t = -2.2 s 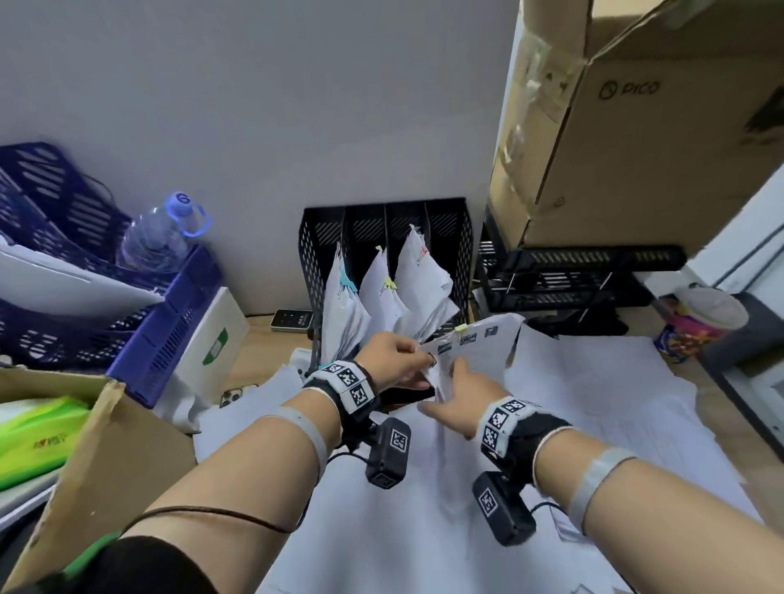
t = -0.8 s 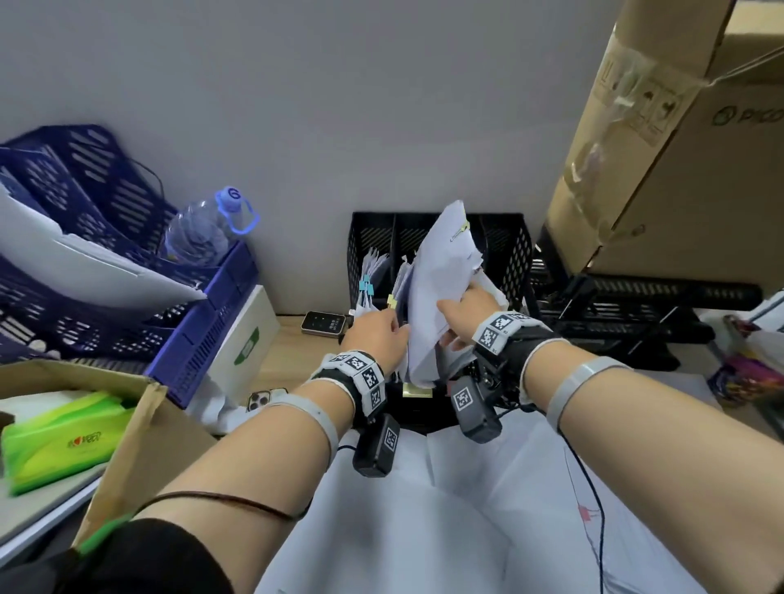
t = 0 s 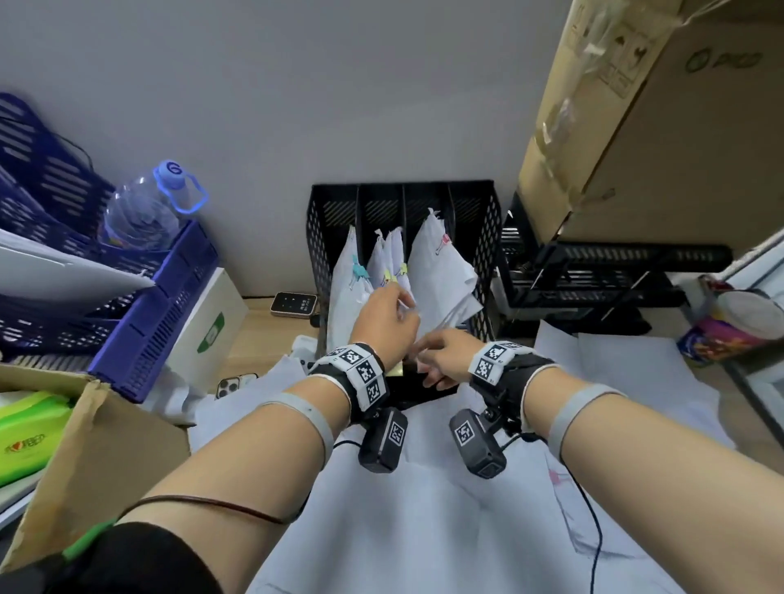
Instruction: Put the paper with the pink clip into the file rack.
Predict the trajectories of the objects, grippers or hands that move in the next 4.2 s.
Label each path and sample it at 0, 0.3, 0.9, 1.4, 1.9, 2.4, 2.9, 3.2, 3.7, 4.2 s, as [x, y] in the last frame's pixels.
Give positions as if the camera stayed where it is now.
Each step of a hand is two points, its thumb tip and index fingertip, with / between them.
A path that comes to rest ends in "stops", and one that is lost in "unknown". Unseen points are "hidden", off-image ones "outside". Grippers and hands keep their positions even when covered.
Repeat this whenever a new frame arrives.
paper with pink clip: [606, 505] [606, 505] [684, 486] [673, 506] [576, 494] [531, 399] [505, 300] [469, 261] [445, 243] [444, 296]
left hand: [411, 312]/[413, 308] [502, 391]/[504, 393] [580, 500]/[571, 492] [536, 426]/[541, 429] [465, 426]/[467, 423] [496, 315]/[489, 332] [430, 338]/[422, 297] [413, 333]/[413, 305] [416, 339]/[422, 321] [402, 390]/[404, 394]
right hand: [422, 356]/[411, 356] [577, 394]/[566, 397] [621, 479]/[609, 479] [611, 422]/[596, 391] [558, 401]/[558, 379] [528, 386]/[514, 373] [535, 313]/[518, 318] [496, 263]/[481, 264] [456, 287]/[446, 295] [435, 421]/[434, 428]

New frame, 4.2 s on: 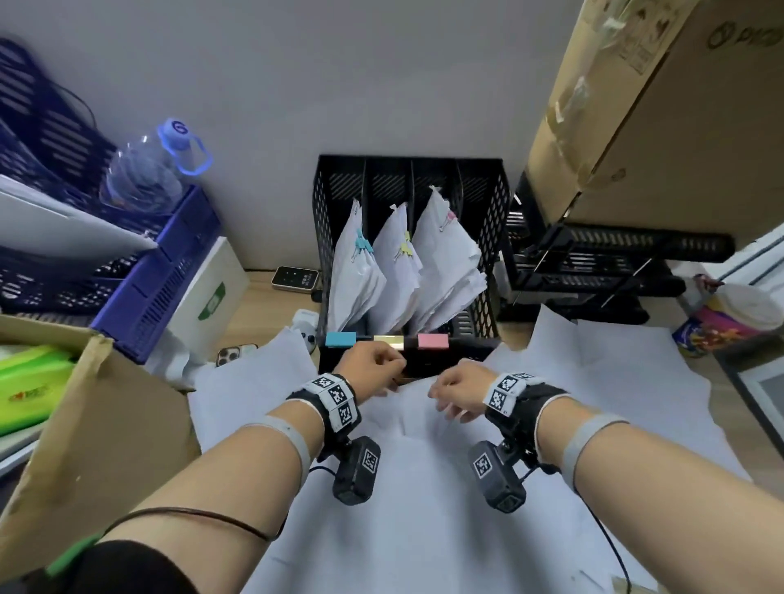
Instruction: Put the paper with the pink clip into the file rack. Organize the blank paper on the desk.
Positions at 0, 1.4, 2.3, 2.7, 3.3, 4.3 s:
stack of blank white paper: [582, 392] [612, 422] [555, 473] [538, 479] [539, 449] [594, 458]
left hand: [402, 363]/[404, 367] [444, 418]/[405, 382] [505, 452]/[472, 429] [488, 455]/[461, 433] [474, 413]/[472, 410] [505, 435]/[483, 409]
right hand: [434, 395]/[432, 401] [649, 468]/[639, 466] [590, 524]/[616, 492] [561, 529]/[571, 537] [553, 491]/[547, 493] [616, 500]/[635, 521]

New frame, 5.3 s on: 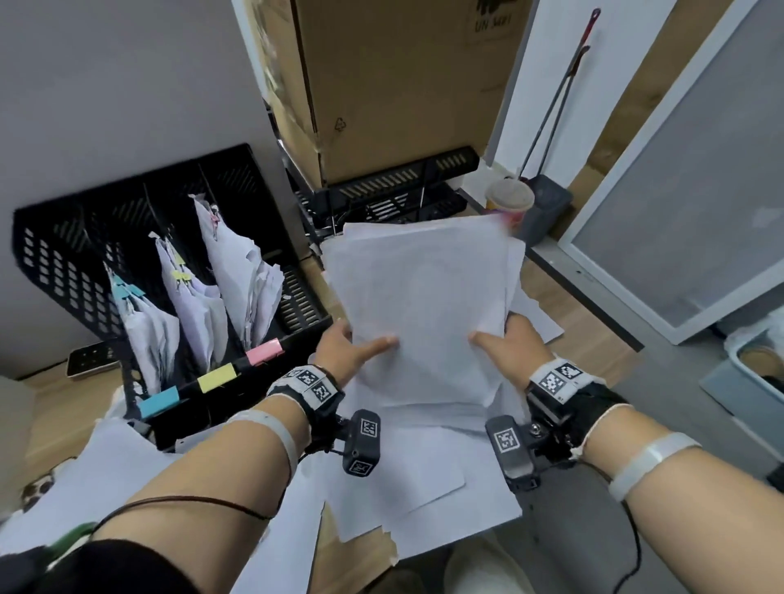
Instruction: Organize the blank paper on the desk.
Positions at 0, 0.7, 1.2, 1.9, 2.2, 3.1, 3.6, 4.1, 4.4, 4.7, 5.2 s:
stack of blank white paper: [425, 318] [470, 321] [490, 303] [486, 317] [486, 322] [487, 315] [487, 320] [492, 324] [492, 324] [467, 340] [479, 341]
left hand: [394, 338]/[371, 323] [434, 320]/[425, 302] [430, 304]/[416, 299] [432, 321]/[423, 315] [412, 324]/[378, 318] [344, 239]/[340, 236] [408, 327]/[403, 331] [332, 448]/[311, 458] [329, 423]/[317, 427] [334, 380]/[321, 361] [366, 397]/[336, 386]
right hand: [474, 333]/[472, 326] [504, 343]/[518, 337] [538, 296]/[534, 298] [530, 307]/[518, 290] [536, 310]/[521, 294] [488, 301]/[487, 298] [542, 315]/[539, 317] [420, 415]/[437, 405] [416, 416]/[416, 417] [496, 331]/[508, 341] [516, 328]/[531, 310]

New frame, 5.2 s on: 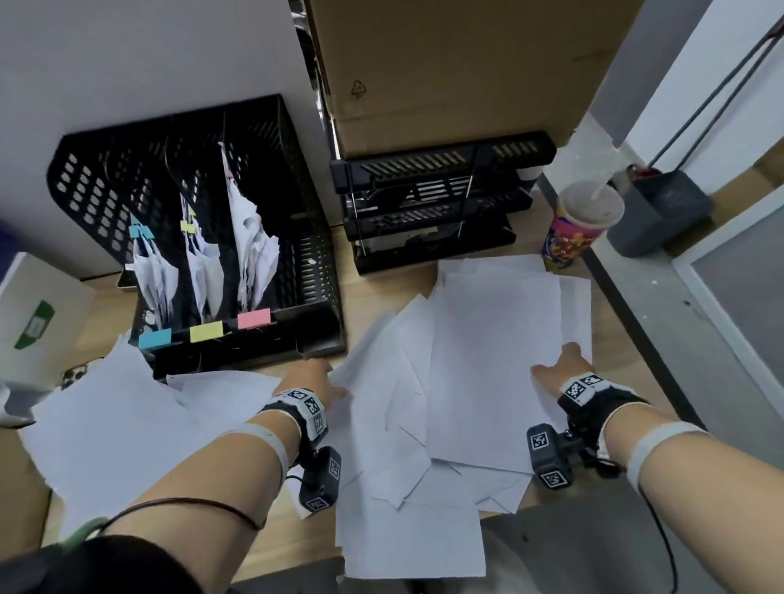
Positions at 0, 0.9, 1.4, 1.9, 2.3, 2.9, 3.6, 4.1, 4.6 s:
stack of blank white paper: [494, 367] [515, 358] [493, 331] [501, 360] [499, 354] [478, 352] [414, 298] [474, 376] [459, 377]
left hand: [347, 391]/[325, 368] [313, 301]/[304, 290] [415, 353]/[392, 341] [404, 398]/[369, 410] [392, 371]/[388, 387] [238, 335]/[246, 351] [327, 302]/[336, 300] [420, 336]/[381, 324] [432, 353]/[401, 335]
right hand: [541, 369]/[570, 352] [479, 317]/[484, 323] [544, 330]/[536, 326] [557, 367]/[587, 347] [480, 367]/[473, 334] [460, 400]/[446, 381] [457, 298]/[449, 288] [547, 357]/[540, 345] [508, 363]/[531, 359]

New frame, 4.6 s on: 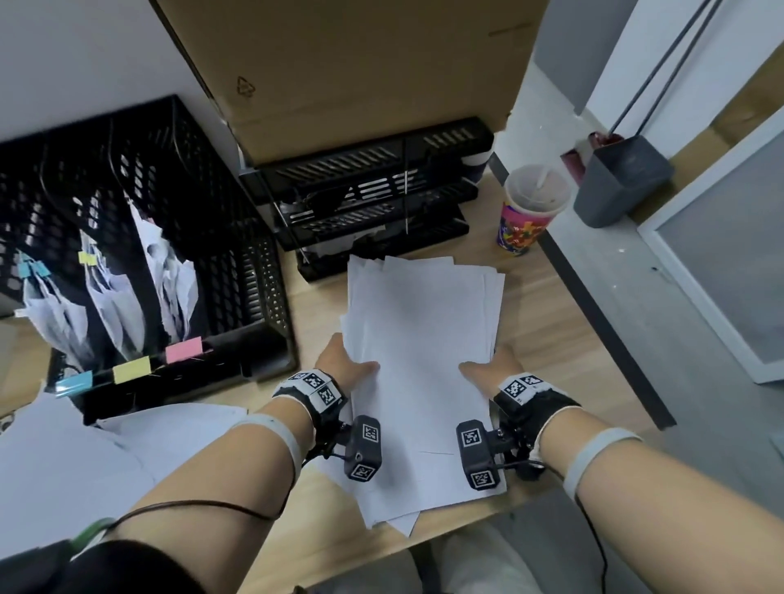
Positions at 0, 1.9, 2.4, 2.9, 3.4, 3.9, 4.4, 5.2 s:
stack of blank white paper: [423, 380] [452, 385] [441, 377] [422, 385] [426, 377] [465, 350] [446, 371] [432, 351]
left hand: [384, 365]/[355, 345] [267, 224]/[265, 227] [359, 313]/[357, 293] [386, 352]/[340, 322] [379, 363]/[371, 345] [361, 387]/[359, 387] [344, 381]/[360, 366] [383, 356]/[381, 344]
right hand: [464, 367]/[490, 359] [531, 370]/[531, 360] [510, 339]/[506, 361] [463, 385]/[477, 371] [468, 371]/[479, 369] [523, 345]/[529, 343] [492, 357]/[495, 352] [471, 354]/[491, 333]

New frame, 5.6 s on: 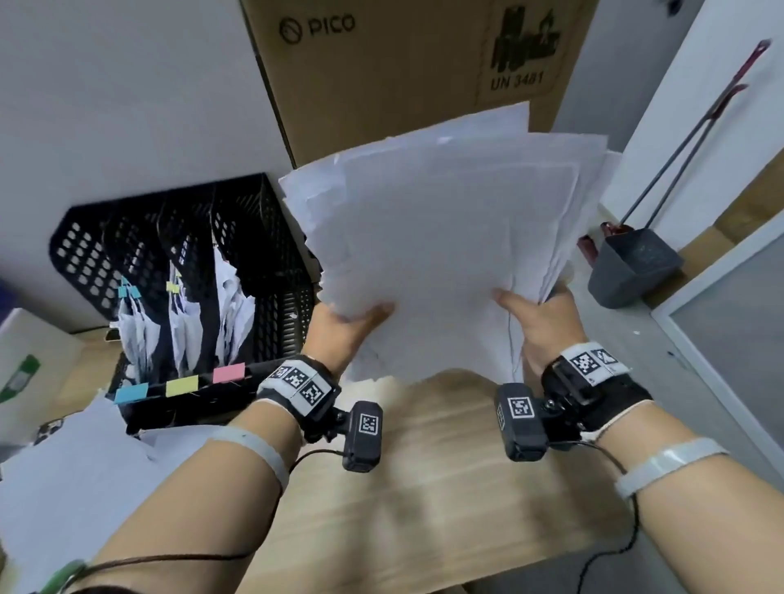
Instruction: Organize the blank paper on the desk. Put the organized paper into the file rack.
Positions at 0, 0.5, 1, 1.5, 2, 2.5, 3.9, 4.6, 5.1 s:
stack of blank white paper: [441, 251] [436, 289] [437, 306] [439, 298] [448, 313] [448, 308] [448, 330] [462, 390] [462, 390]
left hand: [389, 310]/[380, 292] [383, 290]/[375, 280] [400, 289]/[390, 273] [398, 290]/[389, 279] [413, 294]/[398, 275] [425, 302]/[404, 273] [421, 334]/[412, 327] [376, 401]/[377, 395] [112, 533]/[112, 525]
right hand: [491, 292]/[502, 282] [498, 314]/[520, 283] [498, 325]/[506, 293] [494, 301]/[497, 275] [492, 317]/[498, 288] [512, 234]/[520, 249] [490, 363]/[492, 355] [465, 376]/[458, 367] [247, 473]/[253, 438]

